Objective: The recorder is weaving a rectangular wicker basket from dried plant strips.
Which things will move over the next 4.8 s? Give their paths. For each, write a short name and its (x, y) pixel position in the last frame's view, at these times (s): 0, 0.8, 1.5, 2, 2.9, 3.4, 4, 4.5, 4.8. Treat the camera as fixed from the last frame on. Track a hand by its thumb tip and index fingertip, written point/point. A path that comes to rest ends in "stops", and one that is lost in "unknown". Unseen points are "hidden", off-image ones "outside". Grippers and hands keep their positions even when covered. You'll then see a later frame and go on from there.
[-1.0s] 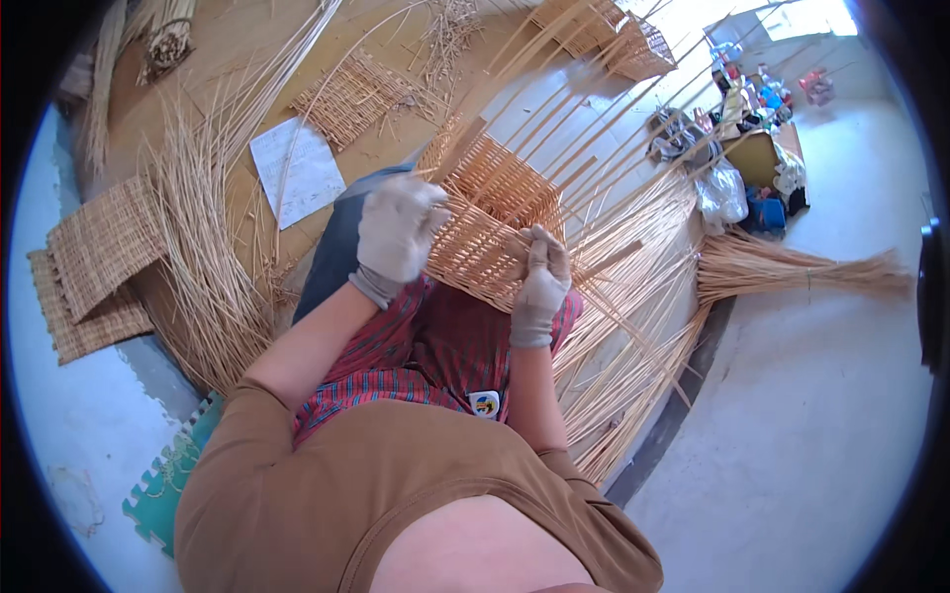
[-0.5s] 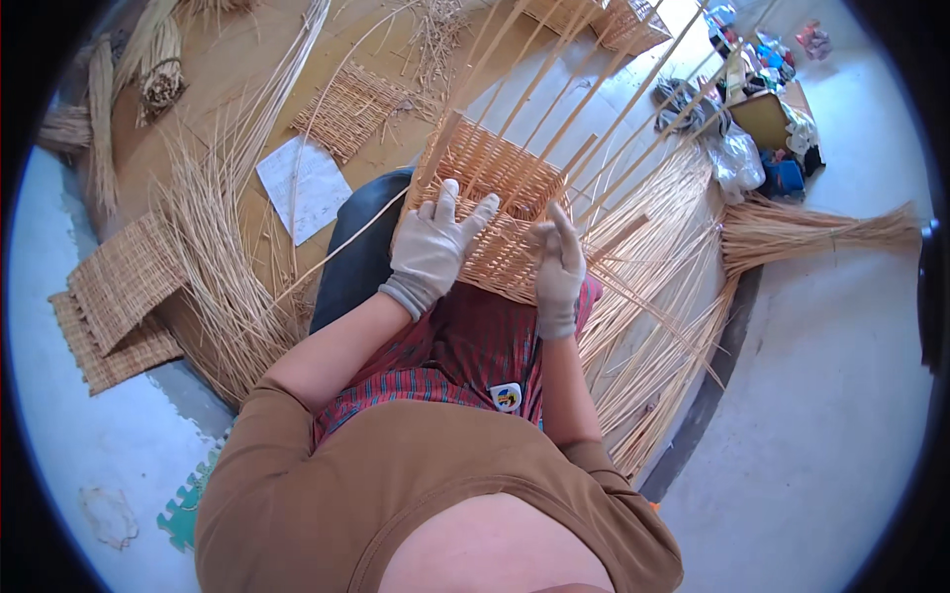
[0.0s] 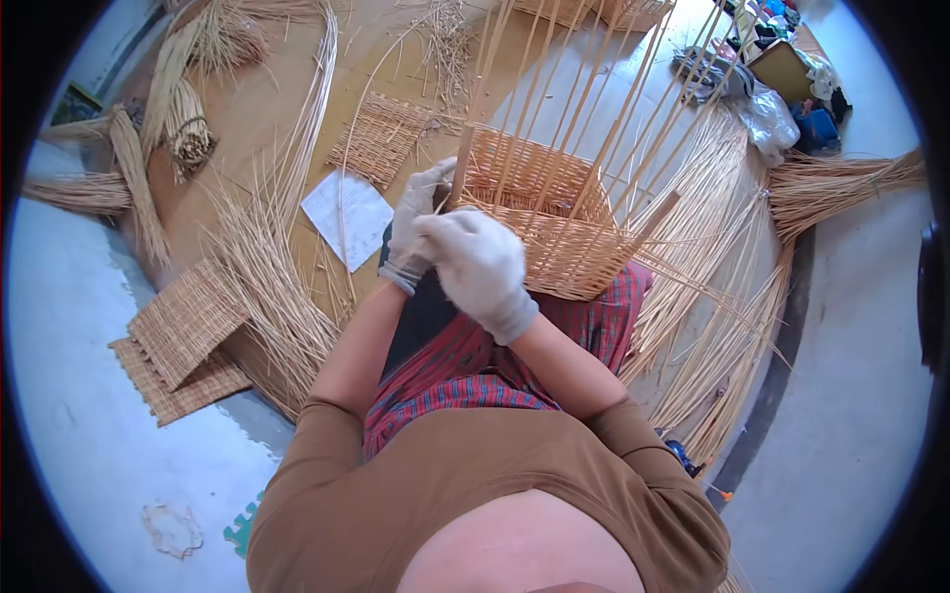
unfinished rectangular wicker basket: (537, 212) (519, 211) (541, 223) (507, 206) (593, 187) (599, 195) (529, 211) (551, 220) (547, 216)
left hand: (467, 204)/(447, 161) (463, 204)/(462, 180) (442, 194)/(432, 174) (597, 251)/(600, 209) (562, 211)/(571, 177) (560, 190)/(566, 150) (472, 209)/(460, 161) (461, 177)/(465, 149) (470, 199)/(466, 149)
right hand: (433, 247)/(424, 226) (562, 216)/(562, 172) (487, 215)/(500, 178) (593, 280)/(589, 273) (688, 163)/(681, 175) (688, 167)/(681, 178) (615, 218)/(627, 211) (451, 244)/(456, 228) (455, 272)/(455, 265)

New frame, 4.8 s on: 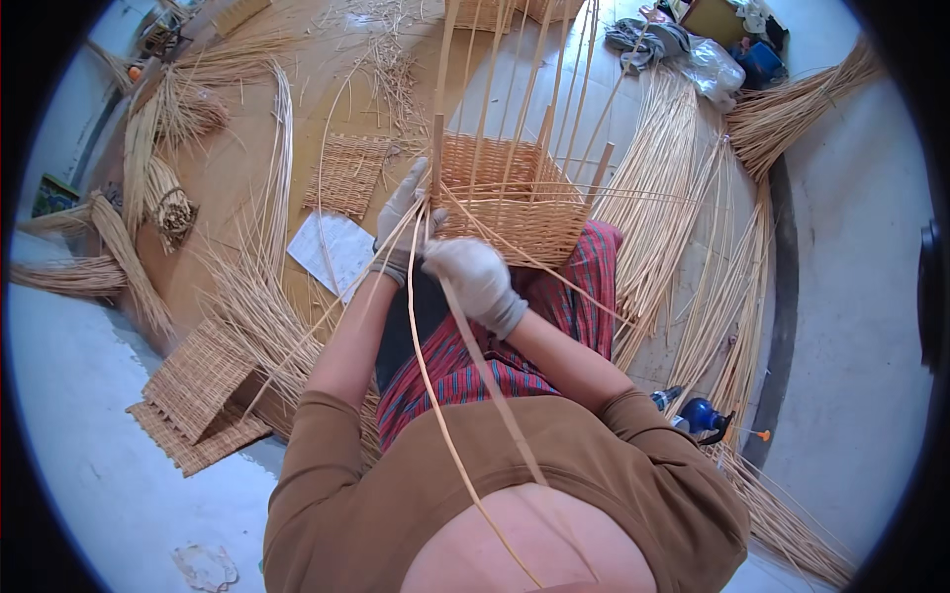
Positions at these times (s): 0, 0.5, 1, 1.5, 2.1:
unfinished rectangular wicker basket: (506, 202) (496, 199) (489, 201) (493, 199) (482, 197)
left hand: (434, 204)/(419, 159) (433, 217)/(430, 187) (442, 198)/(434, 180) (459, 225)/(458, 201) (523, 213)/(538, 184)
right hand: (430, 267)/(428, 260) (496, 233)/(495, 226) (465, 109)/(464, 79) (573, 179)/(566, 185) (623, 165)/(621, 164)

